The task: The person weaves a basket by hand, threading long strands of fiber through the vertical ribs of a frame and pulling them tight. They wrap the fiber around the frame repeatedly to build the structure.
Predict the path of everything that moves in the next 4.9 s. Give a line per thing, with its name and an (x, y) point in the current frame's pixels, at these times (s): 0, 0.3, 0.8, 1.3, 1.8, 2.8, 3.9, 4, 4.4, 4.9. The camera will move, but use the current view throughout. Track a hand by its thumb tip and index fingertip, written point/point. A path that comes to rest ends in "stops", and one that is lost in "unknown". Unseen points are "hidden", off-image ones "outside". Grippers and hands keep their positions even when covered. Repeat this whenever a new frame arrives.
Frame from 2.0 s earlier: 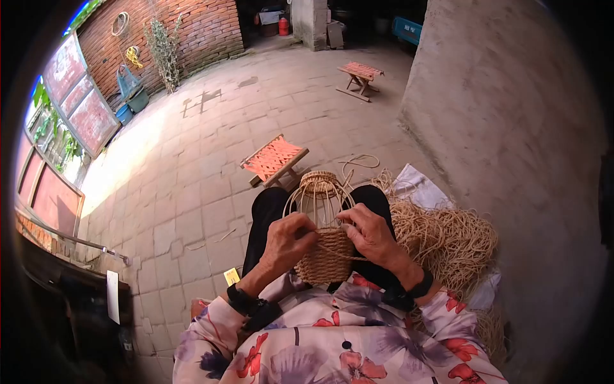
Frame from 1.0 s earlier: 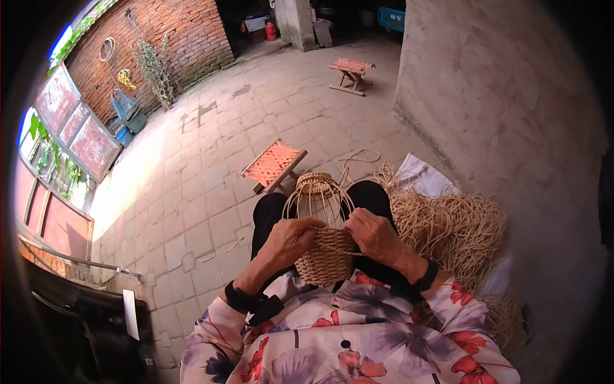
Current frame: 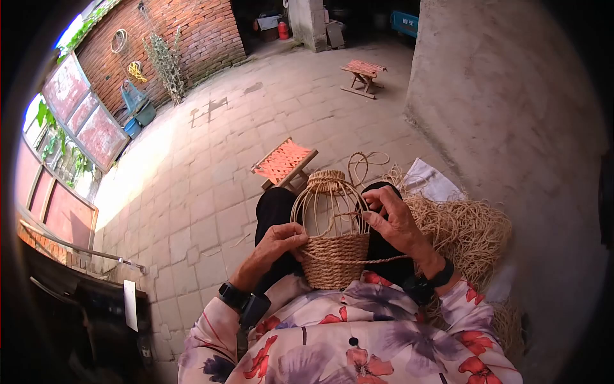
long twisted fiber strand: (353, 212) (363, 228) (388, 232) (380, 219) (373, 228) (384, 221) (370, 212) (377, 207) (368, 174) (363, 173)
left hand: (305, 236)/(307, 241) (304, 236)/(305, 242) (313, 223)/(313, 218) (320, 224)/(322, 216) (309, 225)/(314, 226) (327, 222)/(327, 217) (320, 222)/(320, 212) (331, 226)/(334, 214) (327, 222)/(328, 215) (314, 220)/(310, 218)
right hand: (366, 214)/(368, 198) (377, 232)/(380, 234) (405, 227)/(404, 228) (387, 215)/(371, 216) (377, 222)/(365, 224) (378, 220)/(374, 226) (374, 221)/(375, 218) (382, 218)/(385, 217) (350, 201)/(352, 199) (344, 209)/(346, 198)

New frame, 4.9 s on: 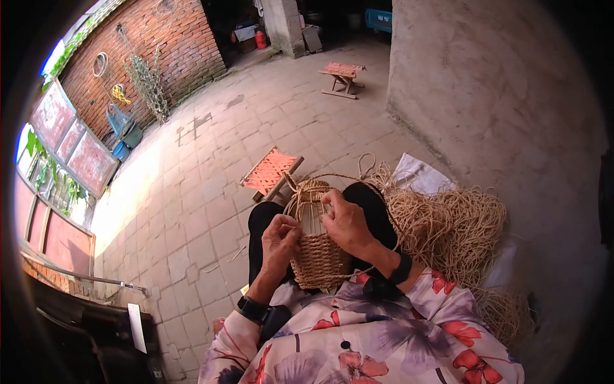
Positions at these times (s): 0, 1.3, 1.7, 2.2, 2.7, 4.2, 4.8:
long twisted fiber strand: (343, 177) (370, 211) (366, 217) (341, 220) (346, 200) (430, 231) (378, 208)
left hand: (299, 229)/(296, 227) (315, 228)/(319, 220) (311, 226)/(314, 223) stops
right hand: (328, 215)/(329, 204) (375, 224)/(381, 214) (382, 222)/(391, 226) (345, 224)/(355, 222) (352, 203)/(359, 179) (456, 225)/(452, 232) (383, 189)/(380, 192)

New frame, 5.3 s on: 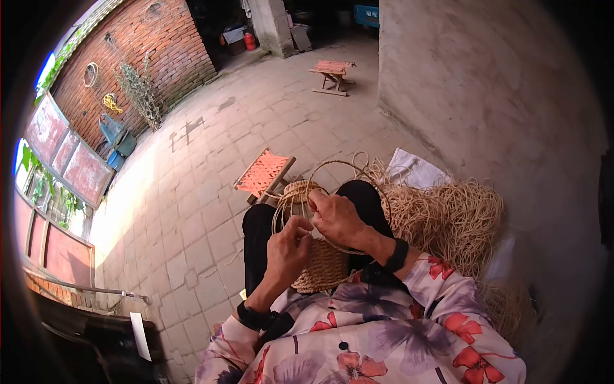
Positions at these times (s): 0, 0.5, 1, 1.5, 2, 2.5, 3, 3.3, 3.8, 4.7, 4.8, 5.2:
long twisted fiber strand: (341, 162) (341, 172) (343, 171) (350, 206) (363, 191) (374, 219) (351, 226) (376, 230) (361, 214) (360, 198) (352, 188) (350, 182)
left hand: (306, 236)/(307, 228) (305, 237)/(304, 230) (289, 229)/(282, 223) (288, 229)/(286, 224) (287, 230)/(286, 227) (282, 230)/(281, 227) (281, 228)/(281, 227) (279, 228)/(280, 229) (316, 231)/(316, 226) (323, 228)/(328, 226) (322, 229)/(327, 224) (311, 236)/(309, 229)
right hand: (316, 212)/(318, 204) (340, 217)/(342, 213) (330, 215)/(338, 221) (360, 209)/(364, 218) (387, 185)/(395, 170) (433, 207)/(437, 210) (366, 226)/(368, 218) (429, 222)/(429, 230) (375, 234)/(365, 242) (352, 206)/(352, 205) (338, 202)/(339, 202) (314, 213)/(316, 211)

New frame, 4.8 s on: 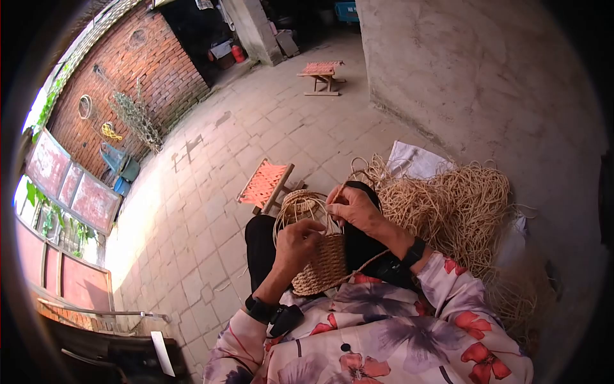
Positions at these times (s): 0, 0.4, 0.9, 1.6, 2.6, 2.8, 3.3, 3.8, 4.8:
woven basket with rib frame: (313, 245) (314, 248) (311, 246) (294, 209) (309, 242) stops
long twisted fiber strand: (341, 191) (340, 185) (338, 181) (351, 171) (356, 211) (357, 210) (345, 204) (335, 189) (331, 200)
left hand: (315, 236)/(320, 230) (305, 243)/(303, 237) (306, 233)/(311, 227) (263, 215)/(266, 209) (310, 239)/(313, 229) (312, 244)/(317, 234) (298, 243)/(298, 243) (300, 247)/(301, 239) (305, 245)/(307, 246)
right hand: (329, 207)/(330, 207) (307, 220)/(310, 218) (335, 221)/(331, 213) (439, 185)/(442, 186) (345, 221)/(339, 230) (344, 220)/(339, 229) (333, 213)/(330, 218) (297, 223)/(295, 217) (344, 205)/(341, 216)

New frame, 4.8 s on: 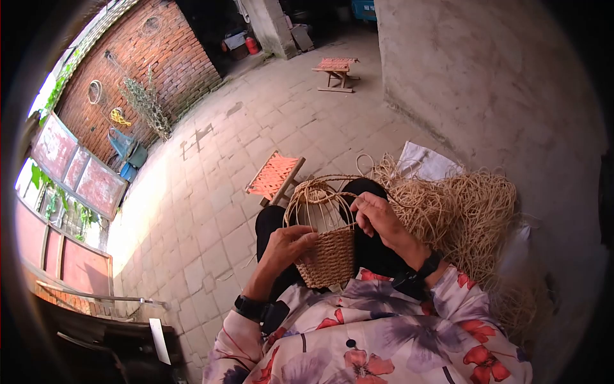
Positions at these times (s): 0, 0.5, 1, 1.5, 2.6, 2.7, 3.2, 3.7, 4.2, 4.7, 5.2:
long twisted fiber strand: (345, 195) (354, 205) (348, 177) (347, 177) (355, 229) (360, 231) (372, 195) (350, 225) (356, 183) (388, 222) (345, 227)
left hand: (316, 238)/(318, 239) (330, 231)/(330, 228) (323, 232)/(324, 222) (312, 235)/(310, 229) (318, 247)/(312, 238) (317, 247)/(311, 239) (315, 247)/(310, 238) (278, 206)/(278, 202) (288, 211)/(289, 205) (286, 211)/(286, 207) (289, 212)/(290, 210)
right hand: (358, 200)/(354, 211) (364, 187)/(362, 191) (323, 210)/(327, 205) (310, 208)/(314, 203) (364, 213)/(364, 211) (375, 218)/(375, 215) (406, 212)/(406, 198) (358, 230)/(371, 229) (370, 191)/(375, 174) (467, 226)/(473, 227) (358, 231)/(363, 223)

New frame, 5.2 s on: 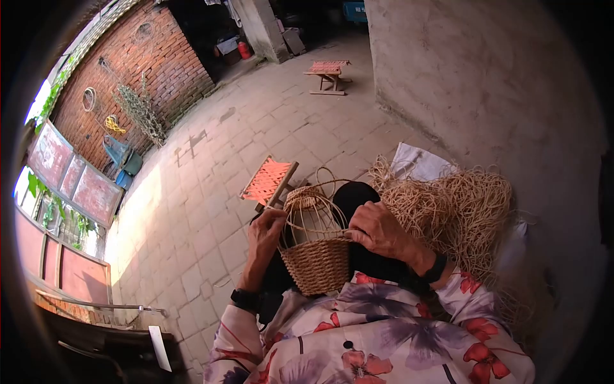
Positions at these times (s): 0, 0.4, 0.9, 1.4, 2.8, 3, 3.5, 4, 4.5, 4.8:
woven basket with rib frame: (314, 242) (315, 243) (320, 239) (312, 245) (314, 242) (315, 242) (304, 232) (303, 240) (296, 238) (298, 243)
long twisted fiber strand: (338, 231) (380, 244) (379, 252) (345, 164) (367, 232) (376, 235) (380, 226) (382, 222) (254, 260) (242, 239)
left hand: (282, 218)/(284, 216) (293, 225)/(296, 220) (300, 238)/(301, 231) (295, 242)/(293, 235) (296, 239)/(296, 229) (295, 236)/(296, 230) (283, 235)/(284, 233) (290, 239)/(292, 239) (287, 235)/(288, 236) (281, 243)/(284, 242)
right hand: (352, 236)/(356, 227) (495, 212)/(493, 216) (419, 187)/(418, 192) (298, 224)/(299, 215) (386, 246)/(385, 242) (408, 245)/(404, 239) (413, 238)/(411, 233) (368, 255)/(367, 253) (288, 216)/(287, 210) (296, 219)/(292, 207)

